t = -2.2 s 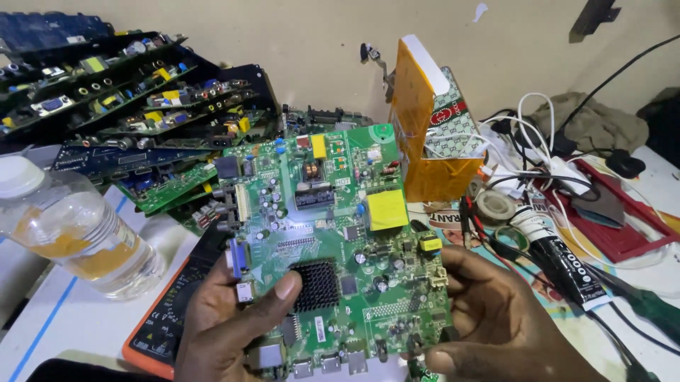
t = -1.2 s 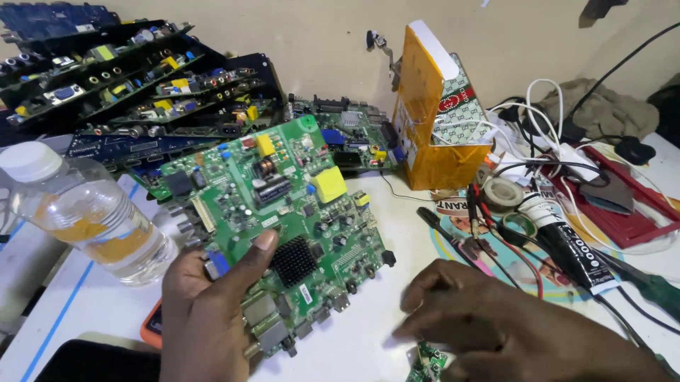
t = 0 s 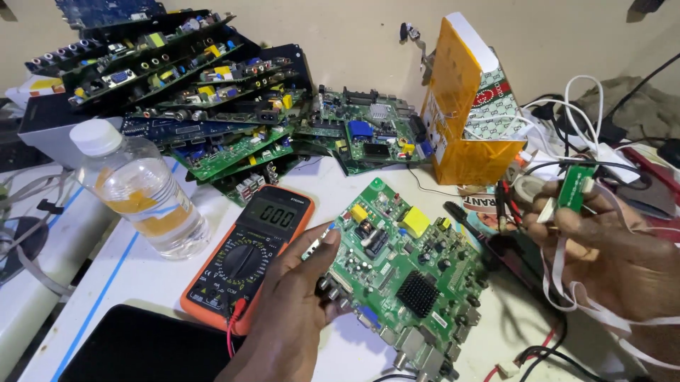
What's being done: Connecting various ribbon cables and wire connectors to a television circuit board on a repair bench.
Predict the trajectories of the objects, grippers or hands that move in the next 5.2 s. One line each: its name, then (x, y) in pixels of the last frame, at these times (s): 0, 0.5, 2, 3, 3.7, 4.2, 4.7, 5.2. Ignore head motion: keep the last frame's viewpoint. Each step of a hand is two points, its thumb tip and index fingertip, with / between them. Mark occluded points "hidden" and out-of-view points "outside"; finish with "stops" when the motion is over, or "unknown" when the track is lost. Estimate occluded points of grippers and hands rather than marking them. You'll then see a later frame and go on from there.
green TV circuit board with black heatsink: (397, 276) (426, 294) (413, 258) stops
pale purple ribbon cable with small green board: (561, 271) (522, 303) (284, 299) (350, 282) (342, 284) (394, 332) (391, 343) (390, 346)
left hand: (334, 232)/(327, 222) (382, 289)/(347, 246) (303, 210)/(307, 186) (379, 286)/(378, 290) (387, 278)/(378, 302) (381, 273)/(383, 303) (354, 322)/(364, 316) (354, 318)/(362, 320)
right hand: (561, 216)/(550, 189) (492, 268)/(488, 242) outside (415, 297)/(394, 276) (403, 286)/(397, 272) (390, 304)/(385, 300) (388, 312)/(369, 317) (395, 313)/(369, 318)

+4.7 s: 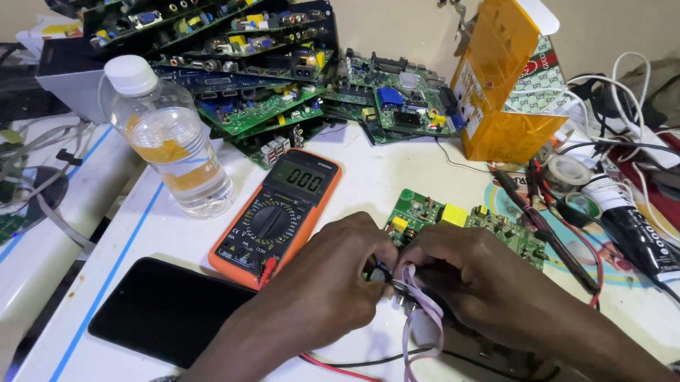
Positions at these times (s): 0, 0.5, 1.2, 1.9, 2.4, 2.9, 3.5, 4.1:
pale purple ribbon cable with small green board: (423, 308) (420, 310) (413, 309) (416, 312) (424, 327) (418, 321) (407, 324) (372, 295)
left hand: (385, 286)/(396, 280) (385, 282)/(393, 284) (378, 285)/(390, 275) (376, 286)/(387, 276) (388, 307)/(397, 288) (396, 311)/(402, 297) (406, 306)/(394, 270) (380, 271)/(387, 266)
right hand: (421, 278)/(401, 282) (425, 280)/(400, 283) (413, 282)/(396, 285) (408, 278)/(397, 289) (420, 302)/(415, 302) (420, 306)/(416, 306) (408, 298)/(418, 290) (597, 353)/(567, 324)

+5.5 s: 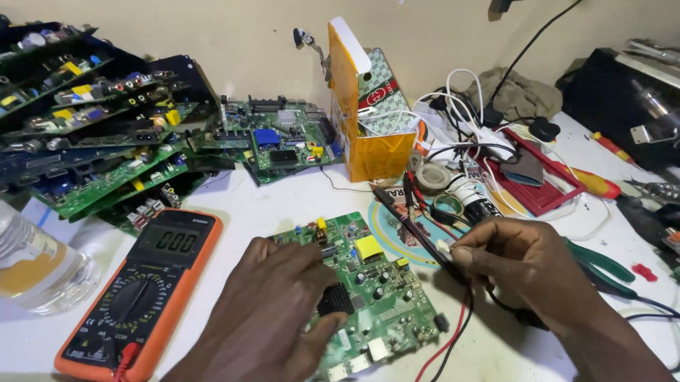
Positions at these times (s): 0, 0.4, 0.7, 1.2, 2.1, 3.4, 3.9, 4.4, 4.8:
green TV circuit board with black heatsink: (361, 292) (333, 290) (312, 284) (308, 289) (323, 290) (331, 300) (332, 300) (330, 299) (327, 296)
red and black wire with white connector: (465, 308) (458, 314) (460, 310) (454, 326) (460, 306) stops
left hand: (343, 324)/(332, 297) (299, 306)/(318, 288) (271, 268)/(293, 241) (293, 285)/(283, 253) (303, 289)/(300, 254) (308, 297)/(316, 251) (308, 299)/(310, 261) (307, 298)/(313, 257) (306, 297)/(307, 259)
right hand: (456, 261)/(461, 261) (443, 275)/(441, 267) (434, 268)/(437, 267) (419, 290)/(424, 295) (448, 254)/(450, 252) stops

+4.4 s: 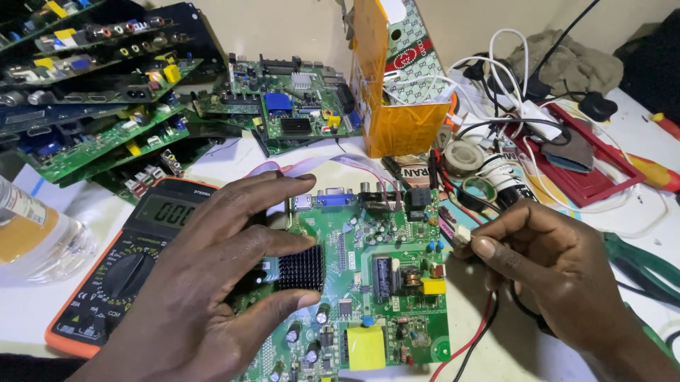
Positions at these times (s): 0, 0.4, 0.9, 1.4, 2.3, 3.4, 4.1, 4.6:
green TV circuit board with black heatsink: (340, 292) (336, 289) (311, 277) (309, 271) (334, 272) (353, 272) (355, 270) (336, 290)
left hand: (314, 291)/(323, 243) (313, 289)/(315, 244) (304, 265)/(282, 240) (300, 257)/(280, 235) (322, 268)/(307, 235) (331, 280)/(319, 226) (332, 281)/(323, 229) (322, 279)/(325, 241)
right hand: (479, 247)/(479, 245) (479, 246)/(480, 244) (477, 242)/(478, 241) (478, 250)/(477, 246) (471, 263)/(474, 263) (505, 280)/(498, 277) (502, 279)/(498, 274) (456, 261)/(453, 252)

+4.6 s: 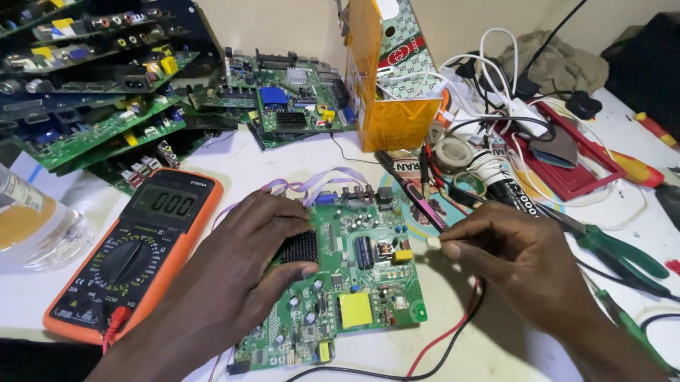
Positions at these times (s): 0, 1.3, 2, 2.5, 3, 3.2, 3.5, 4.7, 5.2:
pale purple ribbon cable with small green board: (308, 185) (308, 185) (308, 185) (308, 185) (224, 333) (253, 308) (317, 180) stops
red and black wire with white connector: (475, 295) (488, 335) (475, 333) (435, 353) (434, 354) (442, 357) (481, 359) (471, 301) (476, 325)
left hand: (316, 267)/(319, 231) (312, 266)/(318, 244) (314, 266)/(316, 236) (301, 269)/(311, 219) outside outside outside (321, 248)/(339, 225) (322, 248)/(338, 227)
right hand: (445, 252)/(442, 244) (418, 255)/(418, 255) (411, 258)/(416, 257) (430, 226)/(434, 228) (423, 220)/(428, 211) (425, 231)/(427, 223) (427, 239)/(425, 232) (434, 254)/(436, 252) (446, 252)/(451, 252)

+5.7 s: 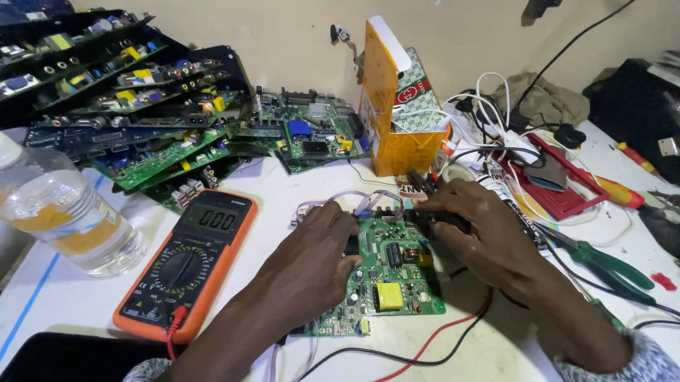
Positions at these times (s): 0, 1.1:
pale purple ribbon cable with small green board: (345, 199) (356, 237)
left hand: (356, 261)/(358, 236) (366, 205)/(372, 195)
right hand: (442, 226)/(415, 207) (391, 251)/(362, 212)

